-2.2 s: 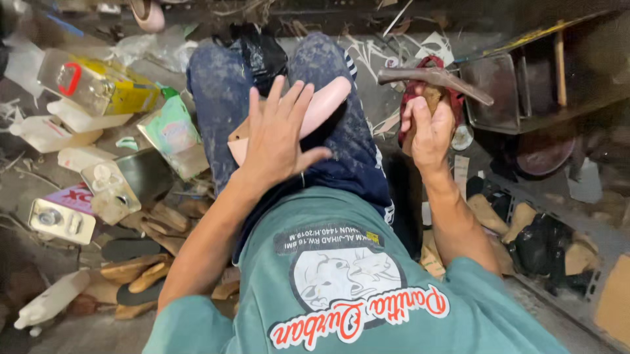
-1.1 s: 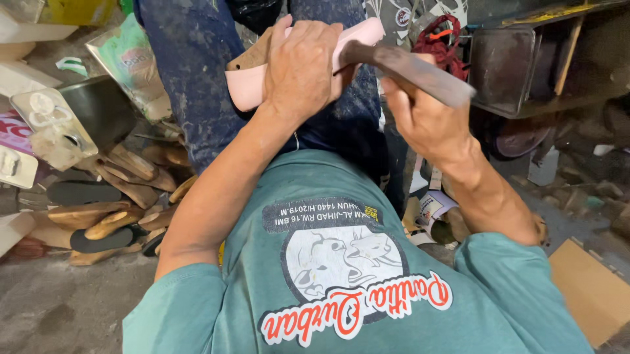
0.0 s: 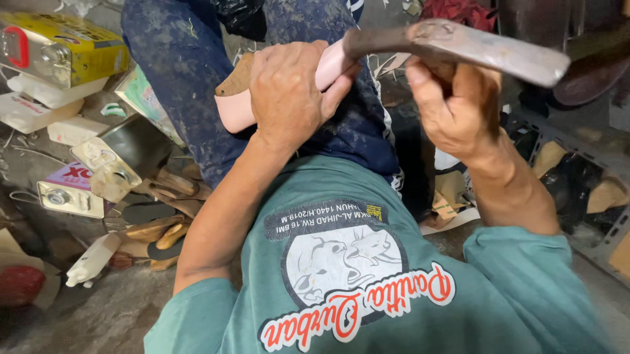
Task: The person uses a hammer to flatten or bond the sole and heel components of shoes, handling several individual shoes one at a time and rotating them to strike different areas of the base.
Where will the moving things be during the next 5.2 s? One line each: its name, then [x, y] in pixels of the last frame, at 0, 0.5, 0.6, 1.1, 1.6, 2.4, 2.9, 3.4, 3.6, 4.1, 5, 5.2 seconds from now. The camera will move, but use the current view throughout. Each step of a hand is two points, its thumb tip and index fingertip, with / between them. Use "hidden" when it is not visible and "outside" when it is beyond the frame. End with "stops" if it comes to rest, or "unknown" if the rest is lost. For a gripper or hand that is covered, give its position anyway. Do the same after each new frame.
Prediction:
pink shoe on a wooden last: [287, 87] [288, 82] [289, 82] [279, 105] [276, 125] [267, 115] [262, 114] [264, 114] [258, 117] [231, 118] [245, 68] [241, 64]
metal hammer with wooden handle: [448, 59] [454, 29] [440, 29] [431, 51] [439, 143] [420, 104] [419, 108] [424, 78] [404, 83] [371, 85] [451, 54] [383, 44]
left hand: [354, 77]/[325, 54] [358, 72]/[329, 54] [355, 73]/[329, 54] [319, 127]/[299, 82] [328, 140]/[317, 105] [314, 133]/[296, 102] [303, 134]/[288, 99] [289, 133]/[280, 102] [284, 143]/[274, 103] [226, 144]/[228, 102] [288, 97]/[247, 31] [287, 93]/[245, 30]
right hand: [416, 73]/[424, 54] [433, 46]/[418, 76] [419, 42]/[411, 67] [408, 70]/[409, 95] [392, 168]/[389, 142] [371, 139]/[369, 113] [372, 142]/[380, 121] [382, 108]/[377, 119] [352, 115]/[370, 144] [342, 110]/[345, 153] [400, 75]/[393, 72] [350, 70]/[354, 58]

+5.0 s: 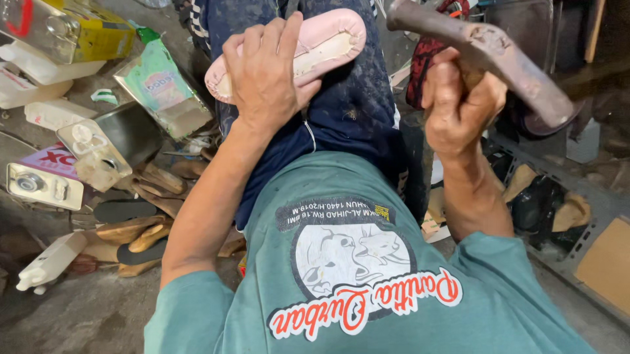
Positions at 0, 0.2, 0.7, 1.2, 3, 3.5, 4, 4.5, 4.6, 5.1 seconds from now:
pink shoe on a wooden last: [287, 56] [285, 51] [198, 62] [178, 80] outside outside outside hidden hidden hidden
metal hammer with wooden handle: [476, 64] [410, 53] [414, 100] [375, 110] [385, 118] [385, 118] [385, 118] [367, 138] [363, 137] [488, 100]
white and grey velcro sneaker: hidden hidden hidden hidden hidden hidden outside [350, 60] [338, 54] [321, 66]
left hand: [317, 92]/[297, 20] [318, 87]/[295, 19] [232, 124]/[196, 41] [204, 116]/[183, 105] [271, 18]/outside [280, 17]/outside [471, 151]/[512, 125] [331, 121]/[331, 15] [321, 118]/[326, 5] [378, 97]/[340, 3]
right hand: [451, 69]/[437, 69] [395, 65]/[394, 57] [398, 109]/[395, 141] [368, 118]/[378, 144] unknown

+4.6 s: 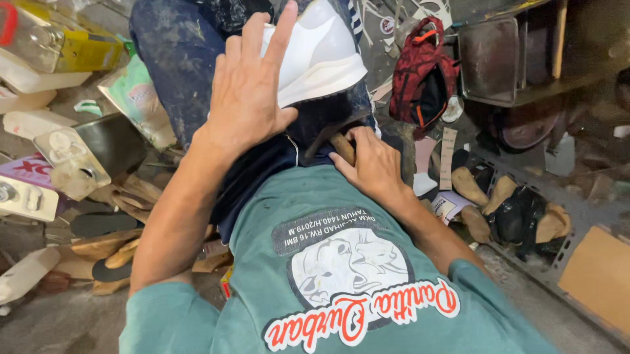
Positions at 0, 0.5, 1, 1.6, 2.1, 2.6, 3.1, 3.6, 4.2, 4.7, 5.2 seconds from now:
metal hammer with wooden handle: [342, 146] [451, 107] [416, 81] [437, 75] [433, 134] [403, 116] [405, 91] [358, 148] stops
white and grey velcro sneaker: [305, 61] [289, 72] [294, 68] [309, 76] [309, 91] [282, 102] [266, 121] [252, 146] [342, 151] [347, 156] [334, 154]
left hand: [293, 122]/[290, 15] [346, 102]/[303, 14] [350, 94]/[307, 16] [334, 125]/[314, 33] [337, 131]/[306, 54] [307, 142]/[263, 75] [292, 177]/[242, 107] [241, 213]/[236, 106] [228, 98]/[320, 48] [248, 94]/[344, 51] [257, 90]/[337, 50]
right hand: [335, 161]/[354, 145] [424, 105]/[425, 92] [397, 77]/[398, 65] [419, 76]/[413, 90] [404, 131]/[414, 114] [379, 123]/[375, 127] [386, 104]/[382, 111] [375, 140]/[382, 139] [356, 231]/[419, 177] [372, 228]/[428, 171] [362, 221]/[417, 155]

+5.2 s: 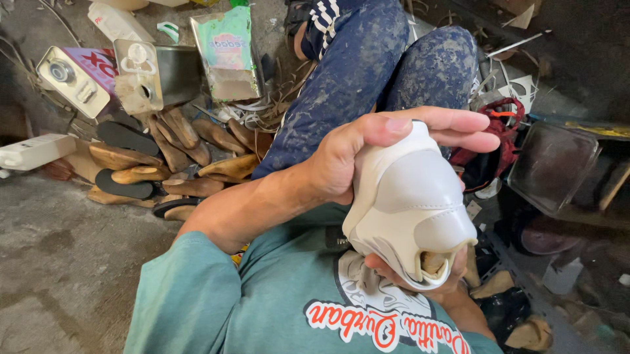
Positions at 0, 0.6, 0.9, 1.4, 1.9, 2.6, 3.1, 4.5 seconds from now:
metal hammer with wooden handle: [411, 197] [411, 197] [411, 197] [411, 197] [431, 199] [530, 190] [552, 192] [538, 225]
white and grey velcro sneaker: [408, 205] [415, 132] [419, 142] [420, 100] [415, 106] [430, 111] [435, 113] [457, 125]
left hand: [405, 137]/[481, 130] [363, 105]/[374, 81] [344, 108]/[362, 93] [364, 130]/[337, 82] [433, 153]/[459, 107] [471, 165]/[464, 115] [473, 169]/[464, 119] [447, 189]/[456, 143]
right hand: [388, 267]/[472, 236] [472, 158]/[435, 139] [506, 173]/[460, 124] [457, 141]/[473, 125] [420, 206]/[434, 201] [505, 186]/[512, 166] [516, 190]/[528, 173] [510, 218]/[496, 220]

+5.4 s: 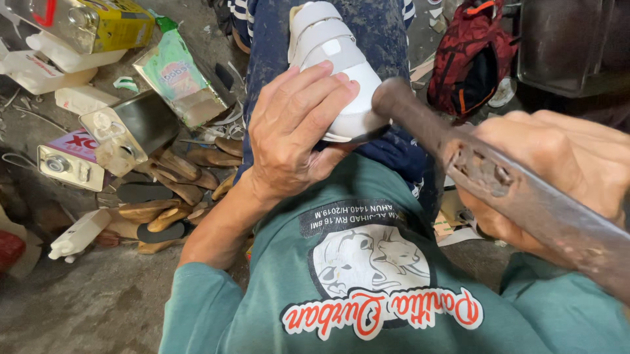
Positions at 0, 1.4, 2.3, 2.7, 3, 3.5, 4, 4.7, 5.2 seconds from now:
metal hammer with wooden handle: [487, 177] [428, 151] [349, 112] [380, 141] [363, 130] [357, 108] [350, 80] [388, 140] [388, 150]
white and grey velcro sneaker: [335, 71] [301, 71] [271, 66] [276, 65] [277, 62] [265, 62] [257, 65] [250, 124] [269, 126]
left hand: [361, 145]/[354, 96] [310, 145]/[290, 100] [251, 144]/[228, 91] [268, 147]/[243, 98] [266, 146]/[244, 97] [245, 140]/[223, 90] [232, 144]/[212, 93] [203, 103]/[248, 72] [215, 101]/[235, 76]
right hand: [462, 172]/[463, 145] [397, 161]/[414, 167] [331, 131]/[327, 104] [355, 163]/[381, 151] [346, 129]/[351, 117] [340, 124]/[341, 101] [336, 103]/[346, 79] [379, 147]/[404, 148] [437, 121]/[433, 123]

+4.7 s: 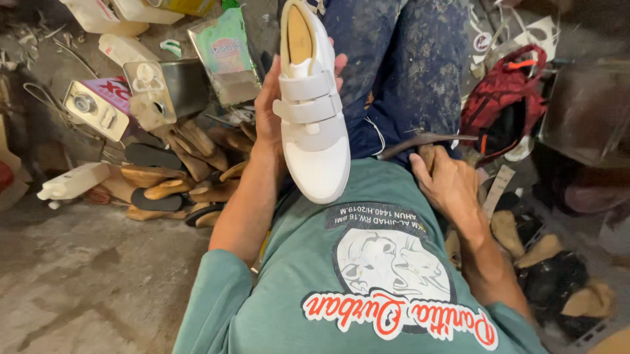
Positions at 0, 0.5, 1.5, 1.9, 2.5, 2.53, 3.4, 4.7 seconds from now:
white and grey velcro sneaker: [311, 103] [324, 112] [306, 96] [318, 120] [322, 118] [321, 111] [302, 84] [293, 74]
left hand: [278, 71]/[323, 55] [284, 74]/[306, 57] [257, 61]/[293, 46] [272, 77]/[308, 60] [275, 77]/[314, 58] [272, 71]/[310, 52] [256, 61]/[297, 46] [252, 71]/[273, 63]
right hand: [415, 161]/[436, 169] [484, 145]/[479, 147] [471, 147]/[467, 140] [462, 147]/[459, 142] [458, 147]/[455, 141] [458, 147]/[455, 140] [456, 145]/[453, 139] [462, 143]/[450, 139]

